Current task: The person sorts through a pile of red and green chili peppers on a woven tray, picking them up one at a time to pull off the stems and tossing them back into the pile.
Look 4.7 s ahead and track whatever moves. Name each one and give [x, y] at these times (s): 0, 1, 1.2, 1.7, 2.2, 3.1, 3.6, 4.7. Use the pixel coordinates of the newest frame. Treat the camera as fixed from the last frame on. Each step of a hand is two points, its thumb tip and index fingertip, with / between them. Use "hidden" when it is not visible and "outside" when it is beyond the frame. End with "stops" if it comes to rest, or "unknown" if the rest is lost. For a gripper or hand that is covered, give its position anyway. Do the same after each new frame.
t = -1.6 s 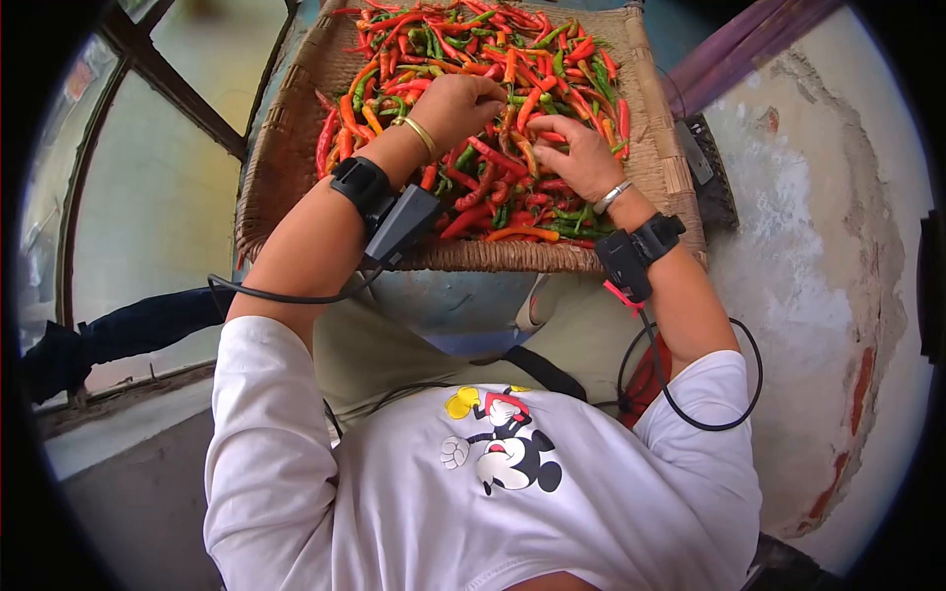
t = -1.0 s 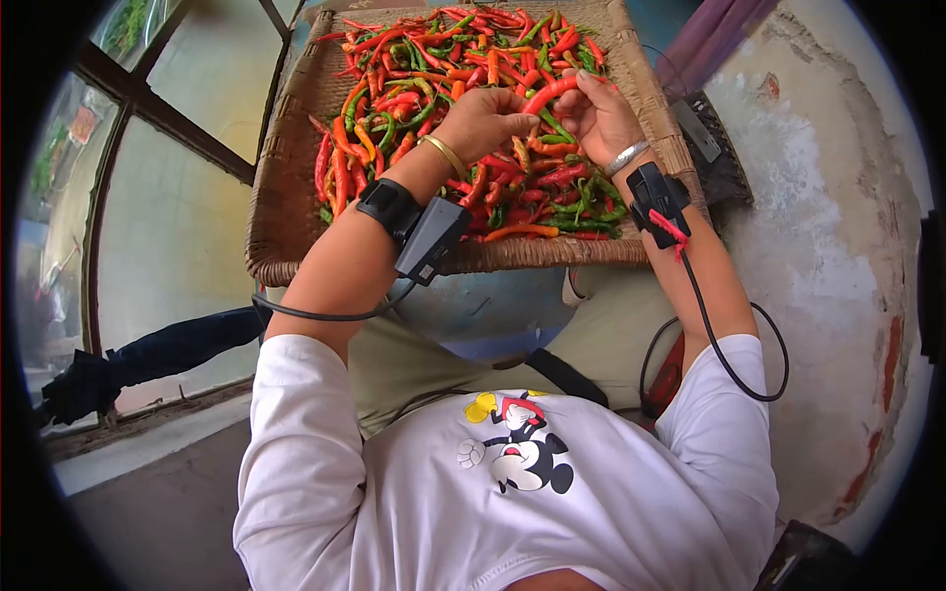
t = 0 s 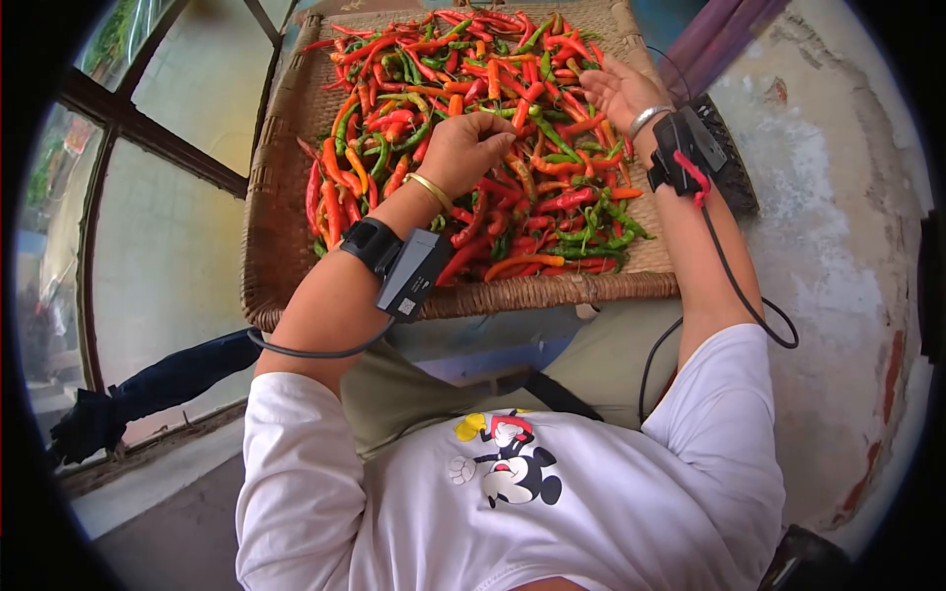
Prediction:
small orange chili pepper: [559, 167] [559, 167] [559, 167] [551, 127] [552, 141] hidden hidden hidden
light green chili pepper: [554, 137] [554, 137] [554, 137] [554, 137] [554, 137] [516, 129] [519, 125] hidden
left hand: [509, 138]/[509, 137] [528, 176]/[529, 170] [528, 178]/[527, 172] [552, 179]/[545, 181] [548, 173]/[546, 174] [527, 166]/[532, 152] [522, 141]/[518, 132] [528, 147]/[525, 143]
right hand: [607, 52]/[592, 57] [568, 173]/[567, 134] [563, 148]/[564, 121] [550, 123]/[543, 102] [552, 124]/[535, 117] [540, 136]/[535, 125] [561, 108]/[542, 109] [556, 148]/[555, 143]

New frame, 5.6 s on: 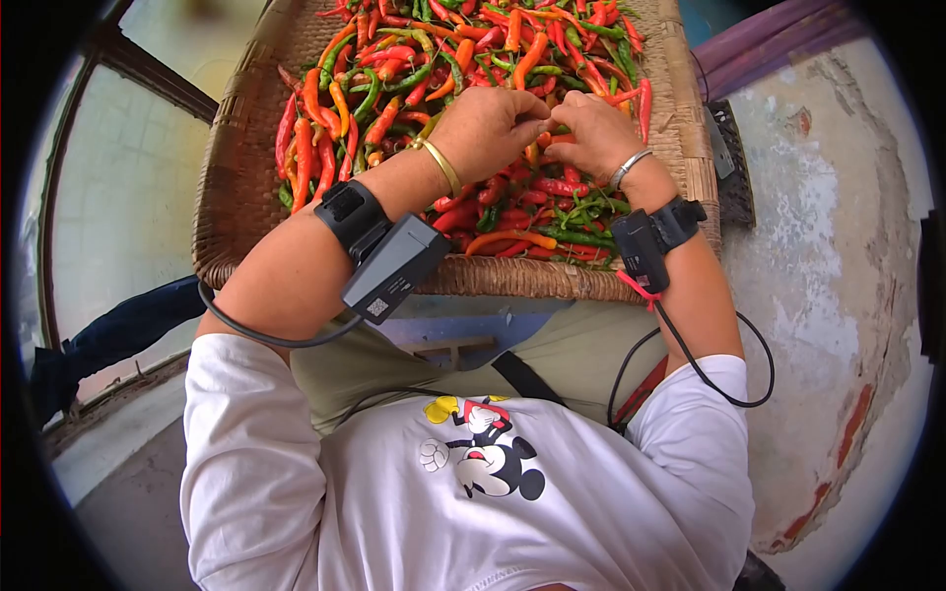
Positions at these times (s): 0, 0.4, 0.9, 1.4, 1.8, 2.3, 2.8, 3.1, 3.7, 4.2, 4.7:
orange-red chili pepper: [560, 139] [555, 125] [547, 106] [579, 65] hidden hidden hidden hidden hidden hidden hidden
long curved red-orange chili pepper: hidden hidden hidden hidden [580, 61] [580, 61] [580, 61] [580, 61] [540, 40] [583, 31] [565, 52]
left hand: [539, 126]/[539, 116] [533, 132]/[530, 120] [523, 72]/[532, 88] [522, 69]/[530, 84] [537, 103]/[538, 107] [517, 121]/[514, 105] [535, 90]/[533, 106] [517, 74]/[522, 98] [513, 86]/[515, 98] [513, 82]/[504, 67] [528, 110]/[522, 103]
right hand: [552, 147]/[555, 131] [544, 140]/[550, 124] [546, 123]/[543, 115] [631, 56]/[623, 46] [562, 136]/[560, 119] [574, 120]/[578, 107] [549, 111]/[549, 99] [557, 129]/[557, 127] [538, 73]/[523, 54] [574, 28]/[571, 30] [565, 44]/[556, 66]

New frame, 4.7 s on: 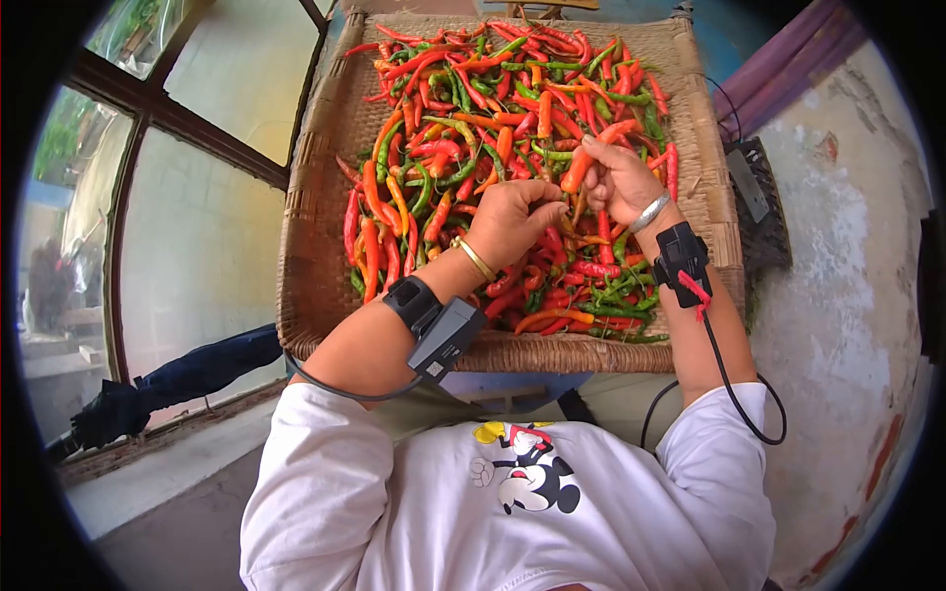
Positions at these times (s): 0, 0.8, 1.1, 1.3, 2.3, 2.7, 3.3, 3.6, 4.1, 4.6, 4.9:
long curved red-orange chili pepper: [590, 151] [608, 145] [616, 143] stops
curved orange chili pepper: [545, 114] [552, 102] [557, 105] [555, 113] [642, 102] hidden hidden hidden hidden hidden hidden
brownish-yellow chili pepper: hidden hidden hidden hidden [556, 209] [554, 208] [573, 150] [567, 179] [644, 120] stops
short red chili pepper: hidden hidden hidden hidden hidden hidden hidden hidden [557, 193] [549, 202] [553, 162]
left hand: [561, 209]/[556, 200] [535, 177]/[536, 170] [545, 178]/[546, 179] [544, 179]/[544, 178] [538, 175]/[539, 176] [535, 183]/[539, 179] [546, 189]/[548, 187] [560, 217]/[558, 205] [550, 221]/[550, 206] [522, 191]/[544, 181] [537, 187]/[538, 165]
right hand: [590, 137]/[584, 161] [549, 128]/[568, 137] [555, 143]/[544, 152] [554, 154]/[537, 162] [626, 112]/[607, 112] [559, 204]/[550, 193] [561, 151]/[551, 167] [569, 155]/[568, 181] [568, 180]/[565, 177] [547, 225]/[546, 210] [540, 180]/[555, 169]

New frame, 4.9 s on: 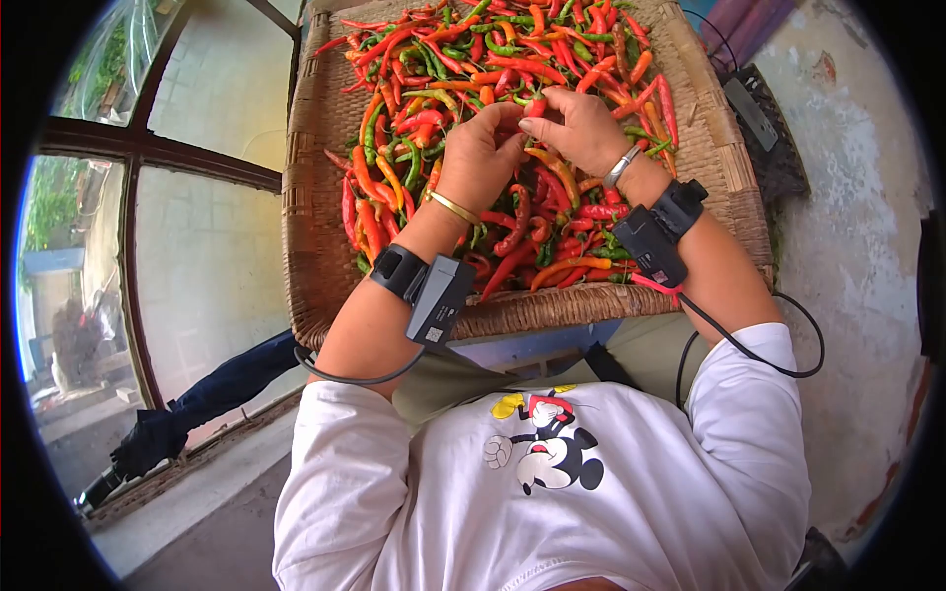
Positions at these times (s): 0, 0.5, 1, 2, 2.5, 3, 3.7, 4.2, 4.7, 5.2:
thin green chili pepper: hidden hidden hidden hidden hidden [521, 136] [548, 88] hidden hidden hidden
left hand: [523, 137]/[520, 115] [541, 147]/[534, 145] [509, 109]/[517, 119] [522, 136]/[514, 132] [499, 166]/[499, 145] [524, 146]/[515, 129] [500, 126]/[490, 130] [495, 169]/[475, 161] [479, 183]/[468, 177] [489, 101]/[491, 114]
right hand: [524, 129]/[539, 117] [552, 83]/[550, 105] [518, 163]/[533, 172] [638, 34]/[618, 38] [553, 103]/[542, 107] [528, 129]/[542, 146] [584, 58]/[569, 80] [550, 104]/[549, 101] [532, 143]/[534, 143] [507, 149]/[515, 163]

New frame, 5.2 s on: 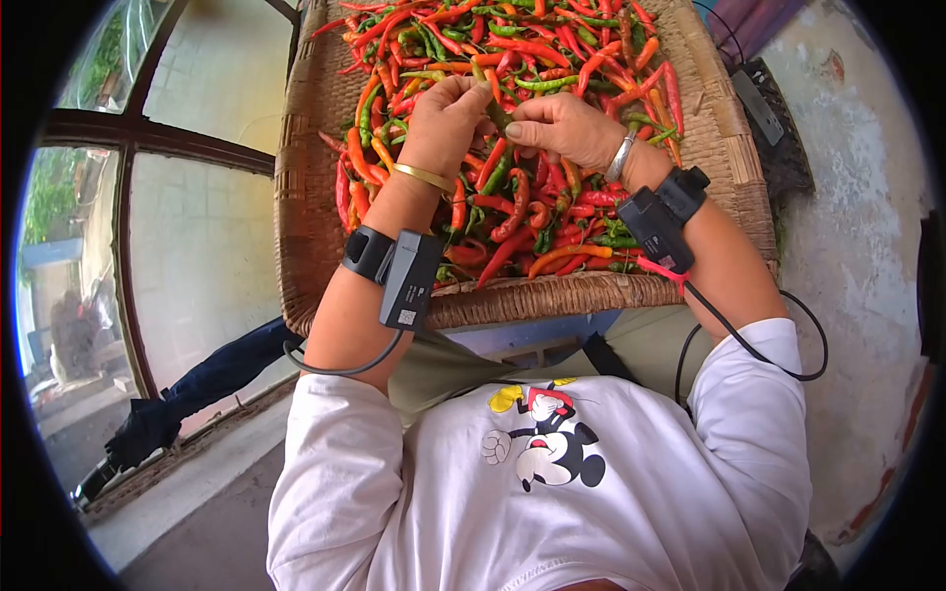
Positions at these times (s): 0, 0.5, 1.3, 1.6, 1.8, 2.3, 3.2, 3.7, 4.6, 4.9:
olive green chili pepper: [492, 103] [478, 76] hidden hidden hidden hidden hidden hidden hidden hidden
long tapered orange-red chili pepper: [507, 128] [507, 128] [507, 119] [498, 89] [488, 81] [511, 79] hidden hidden hidden hidden
curved yellow-orange chili pepper: [571, 171] [571, 171] [571, 171] [571, 171] [571, 171] [571, 171] [531, 140] [540, 103] [534, 94] [558, 31]
left hand: [488, 81]/[490, 94] [496, 104]/[503, 117] [500, 143]/[483, 146] [505, 90]/[507, 110] [487, 81]/[494, 99] [498, 88]/[505, 105] [521, 154]/[505, 151] [545, 142]/[531, 141] [540, 140]/[532, 124] [502, 145]/[482, 140]
right hand: [506, 130]/[514, 145] [516, 101]/[512, 117] [537, 98]/[545, 97] [507, 134]/[523, 139] [514, 119]/[526, 135] [534, 95]/[522, 98] [547, 155]/[560, 140] [544, 102]/[552, 115] [544, 76]/[552, 104] [601, 24]/[591, 34]

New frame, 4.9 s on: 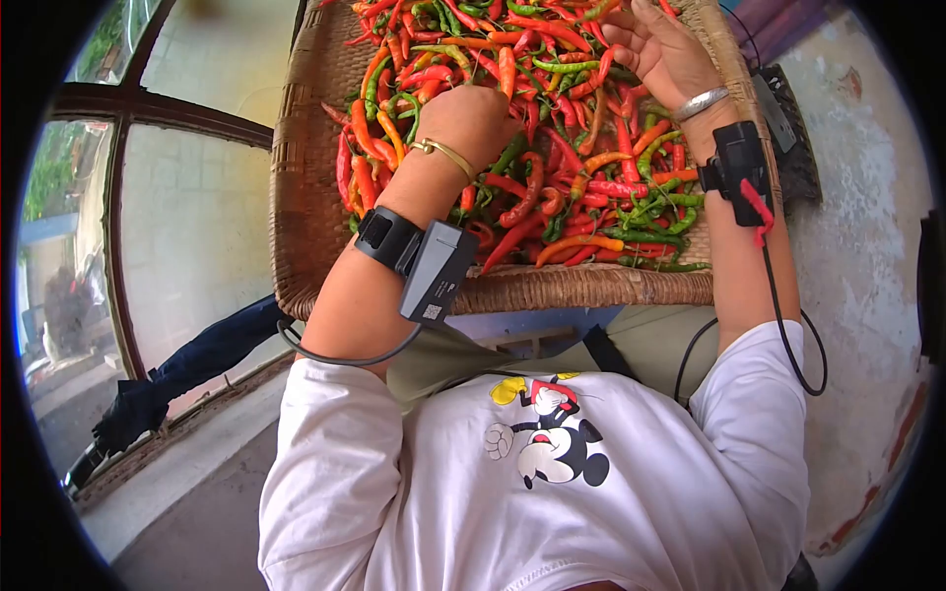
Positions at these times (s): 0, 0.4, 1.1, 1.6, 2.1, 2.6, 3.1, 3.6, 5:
small green chili pepper: hidden [528, 129] [558, 97] hidden hidden hidden hidden hidden hidden
straight orange chili pepper: [507, 72] [507, 72] [507, 72] [507, 72] [507, 72] [507, 72] [511, 67] [534, 53] hidden
left hand: [517, 127]/[496, 119] [522, 151]/[500, 141] [547, 122]/[535, 101] [500, 127]/[509, 113] [500, 105]/[497, 88] [477, 100]/[464, 76] [463, 98]/[466, 80] [522, 97]/[500, 76] [461, 91]/[473, 73]
right hand: [634, 11]/[622, 19] [553, 83]/[555, 98] [570, 60]/[566, 84] [634, 25]/[611, 26] [565, 152]/[589, 143] [547, 101]/[534, 77] [533, 95]/[531, 90] [581, 21]/[567, 27] [523, 103]/[519, 98]

